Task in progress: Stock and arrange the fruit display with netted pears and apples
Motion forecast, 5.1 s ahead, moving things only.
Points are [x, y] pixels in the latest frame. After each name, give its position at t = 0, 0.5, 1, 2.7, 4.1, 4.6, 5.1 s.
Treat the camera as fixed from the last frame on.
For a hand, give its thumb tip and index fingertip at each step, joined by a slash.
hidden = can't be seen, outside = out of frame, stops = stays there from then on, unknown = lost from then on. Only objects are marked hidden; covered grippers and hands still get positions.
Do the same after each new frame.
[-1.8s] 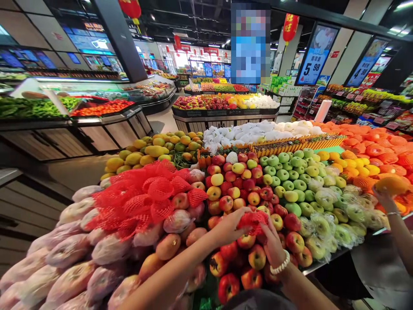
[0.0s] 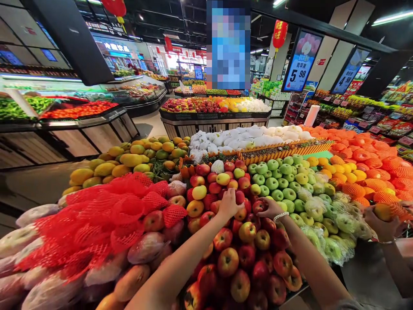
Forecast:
red foam net sleeve: [260, 207] [274, 220] hidden [288, 224] [111, 182] hidden hidden
left hand: [242, 204]/[239, 191] [238, 212]/[237, 215] [252, 206]/[246, 198] [255, 204]/[251, 198] [125, 165]/[120, 170] [232, 209]/[234, 206] [245, 207]/[245, 201]
right hand: [257, 215]/[256, 201] [275, 229]/[269, 215] [267, 241]/[265, 209] [294, 228]/[290, 223] [304, 230]/[302, 220] [289, 231]/[289, 221] [294, 236]/[293, 228]

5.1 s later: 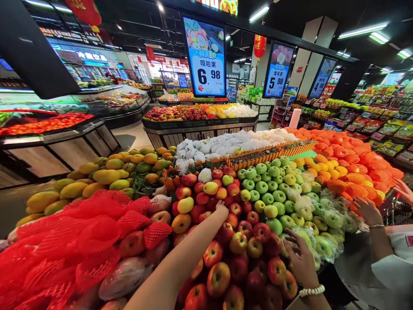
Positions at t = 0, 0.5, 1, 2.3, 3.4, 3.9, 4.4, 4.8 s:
red apple: hidden [224, 209] [245, 223] [228, 200] hidden hidden hidden hidden
left hand: [237, 214]/[237, 208] [218, 218]/[228, 206] [245, 234]/[244, 209] [232, 209]/[228, 191] [220, 200]/[220, 198] [226, 201]/[223, 196] [225, 200]/[222, 200] [182, 199]/[180, 197]
right hand: [284, 240]/[284, 231] [290, 243]/[288, 234] [247, 229]/[248, 213] [258, 244]/[261, 222] [250, 220]/[251, 206] [273, 240]/[274, 232] [270, 244]/[271, 236] [273, 242]/[275, 235]

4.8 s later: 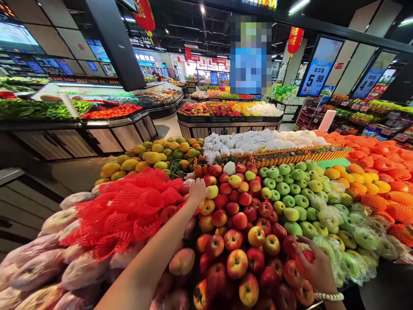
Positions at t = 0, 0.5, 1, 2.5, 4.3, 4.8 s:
red apple with foam net: [305, 259] [310, 260] [303, 257] [291, 256] [173, 259] [186, 264]
left hand: [208, 186]/[206, 185] [205, 197]/[203, 185] [212, 197]/[207, 190] [230, 209]/[227, 198] [168, 256]/[171, 242] unknown
right hand: [294, 245]/[295, 238] [301, 244]/[301, 241] [298, 241]/[297, 240] [307, 260]/[281, 264] [213, 241]/[219, 218] [282, 198]/[287, 194]

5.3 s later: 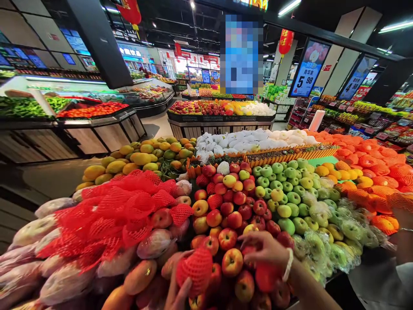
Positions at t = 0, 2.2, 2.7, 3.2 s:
red apple with foam net: [194, 270] [234, 283] [228, 231] [241, 238]
red foam net sleeve: [268, 275] [200, 274] [97, 168] [132, 184]
left hand: [196, 273]/[194, 255] [182, 258]/[180, 258] [122, 174]/[113, 171] [146, 173]/[135, 172]
right hand: [244, 257]/[239, 236] [246, 283]/[212, 297] [223, 249]/[226, 221] [251, 251]/[237, 227]

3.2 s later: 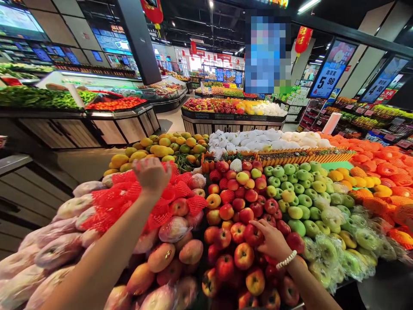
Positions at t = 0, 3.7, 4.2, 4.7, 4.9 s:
yellow-red apple: hidden [281, 241] [258, 240] [252, 227] [234, 229]
red foam net sleeve: hidden [282, 284] [203, 266] [124, 248] [125, 245]
right hand: [264, 247]/[250, 223] [291, 242]/[274, 244] [265, 246]/[262, 226] [248, 239]/[254, 217] [231, 243]/[235, 214]

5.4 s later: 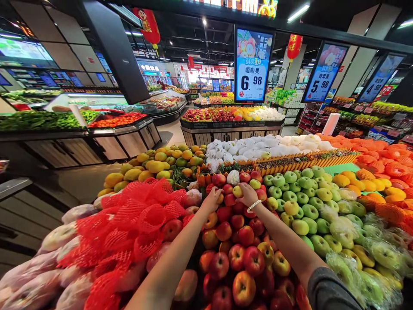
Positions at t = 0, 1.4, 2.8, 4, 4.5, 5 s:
pinkish red apple: hidden [224, 209] [234, 260] [229, 235] hidden hidden
red foam net sleeve: hidden [225, 209] [287, 277] [287, 223] [242, 273] [110, 292]
left hand: [217, 204]/[223, 192] [228, 216]/[219, 203] [233, 261]/[229, 242] [235, 229]/[234, 221] [229, 275]/[221, 266] [124, 290]/[121, 290]
right hand: [237, 201]/[235, 186] [272, 243]/[262, 224] [299, 264]/[298, 260] [282, 222]/[277, 207] [282, 269]/[276, 251] [302, 275]/[292, 252]

